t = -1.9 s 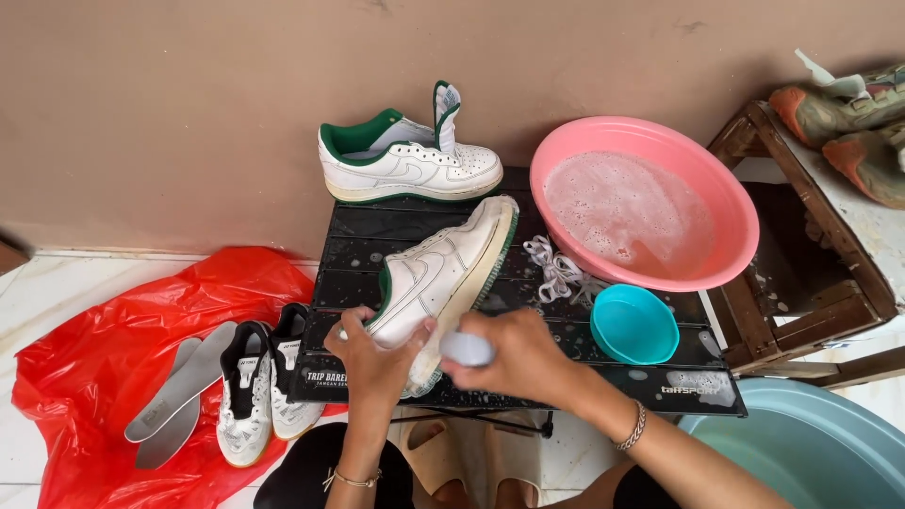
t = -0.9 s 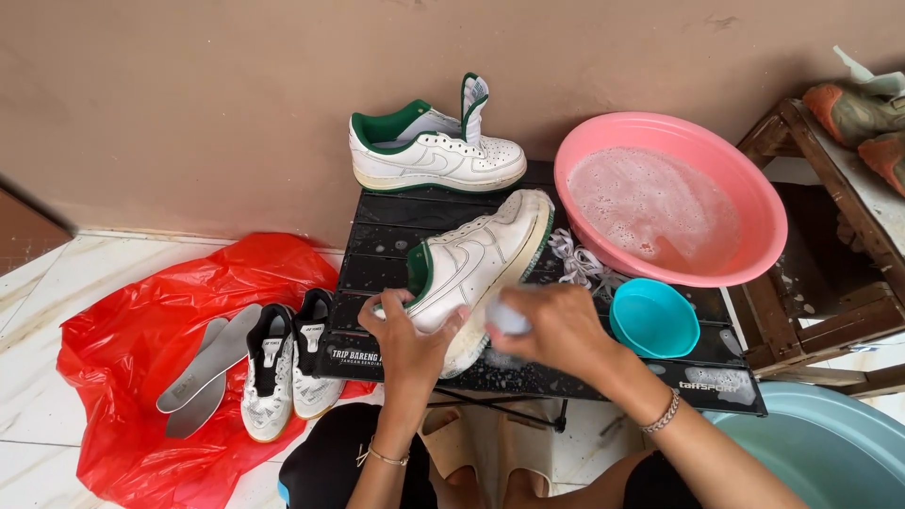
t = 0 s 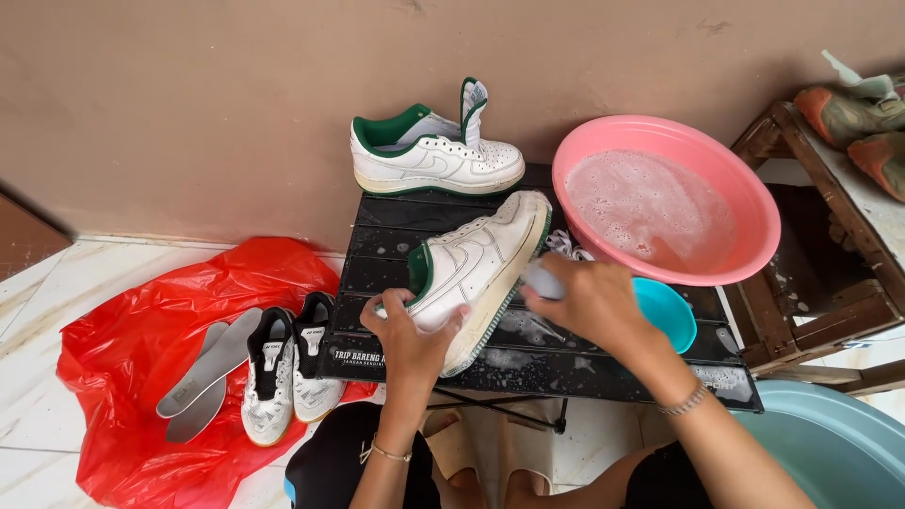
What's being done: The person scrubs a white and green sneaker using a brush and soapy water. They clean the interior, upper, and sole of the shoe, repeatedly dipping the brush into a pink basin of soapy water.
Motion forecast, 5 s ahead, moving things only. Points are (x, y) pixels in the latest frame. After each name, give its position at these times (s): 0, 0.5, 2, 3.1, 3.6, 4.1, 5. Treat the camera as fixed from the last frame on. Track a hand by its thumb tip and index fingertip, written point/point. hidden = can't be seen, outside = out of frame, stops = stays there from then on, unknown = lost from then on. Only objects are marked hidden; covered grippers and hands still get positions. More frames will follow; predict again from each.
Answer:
white and green sneaker: (478, 274) (491, 272) (462, 282) stops
pale grey scrub brush: (543, 281) (639, 296) (654, 216) (581, 261) (574, 261) (558, 270) (570, 264)
left hand: (465, 309)/(417, 301) (515, 351)/(471, 262) (475, 345)/(445, 264) (449, 350)/(452, 265) (448, 345)/(448, 264) (451, 347)/(450, 268) (450, 349)/(457, 271)
right hand: (531, 292)/(548, 276) (635, 306)/(655, 294) (634, 215)/(661, 218) (567, 263)/(586, 254) (555, 263)/(580, 260) (539, 267)/(567, 268) (553, 265)/(569, 259)

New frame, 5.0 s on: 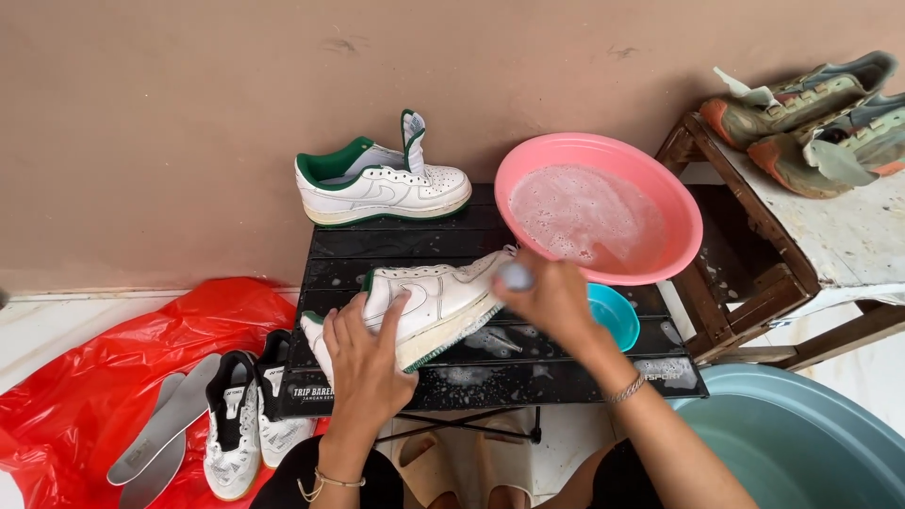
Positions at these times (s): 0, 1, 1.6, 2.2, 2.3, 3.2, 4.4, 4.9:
white and green sneaker: (417, 307) (416, 306) (414, 309) (419, 307) (417, 308) (388, 314) (411, 319) (406, 320)
pale grey scrub brush: (513, 277) (525, 264) (468, 306) (496, 303) (531, 269) (494, 288) (575, 309) (497, 296)
left hand: (407, 372)/(404, 295) (417, 365)/(400, 290) (436, 345)/(411, 280) (427, 354)/(414, 288) (425, 355)/(412, 288) (444, 345)/(438, 272) (462, 341)/(457, 279) (472, 331)/(463, 281)
right hand: (498, 280)/(512, 273) (507, 276)/(527, 261) (449, 322)/(464, 292) (477, 323)/(481, 301) (511, 280)/(525, 270) (473, 298)/(488, 283) (568, 325)/(584, 315) (480, 311)/(500, 294)

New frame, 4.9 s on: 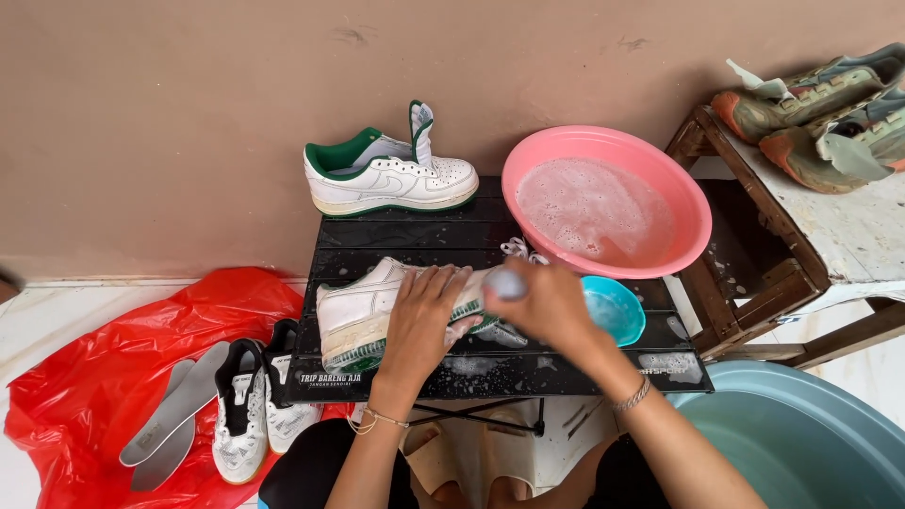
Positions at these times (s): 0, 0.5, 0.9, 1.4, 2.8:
pale grey scrub brush: (503, 284) (506, 279) (533, 320) (553, 337) hidden
small teal bowl: (609, 310) (609, 310) (609, 310) (603, 305) (533, 256)
left hand: (477, 318)/(470, 269) (476, 316)/(468, 270) (480, 307)/(469, 264) (473, 306)/(473, 281) (456, 313)/(452, 271)
right hand: (486, 299)/(506, 282) (482, 290)/(505, 269) (517, 314)/(540, 314) (592, 349)/(594, 333) (543, 320)/(523, 302)

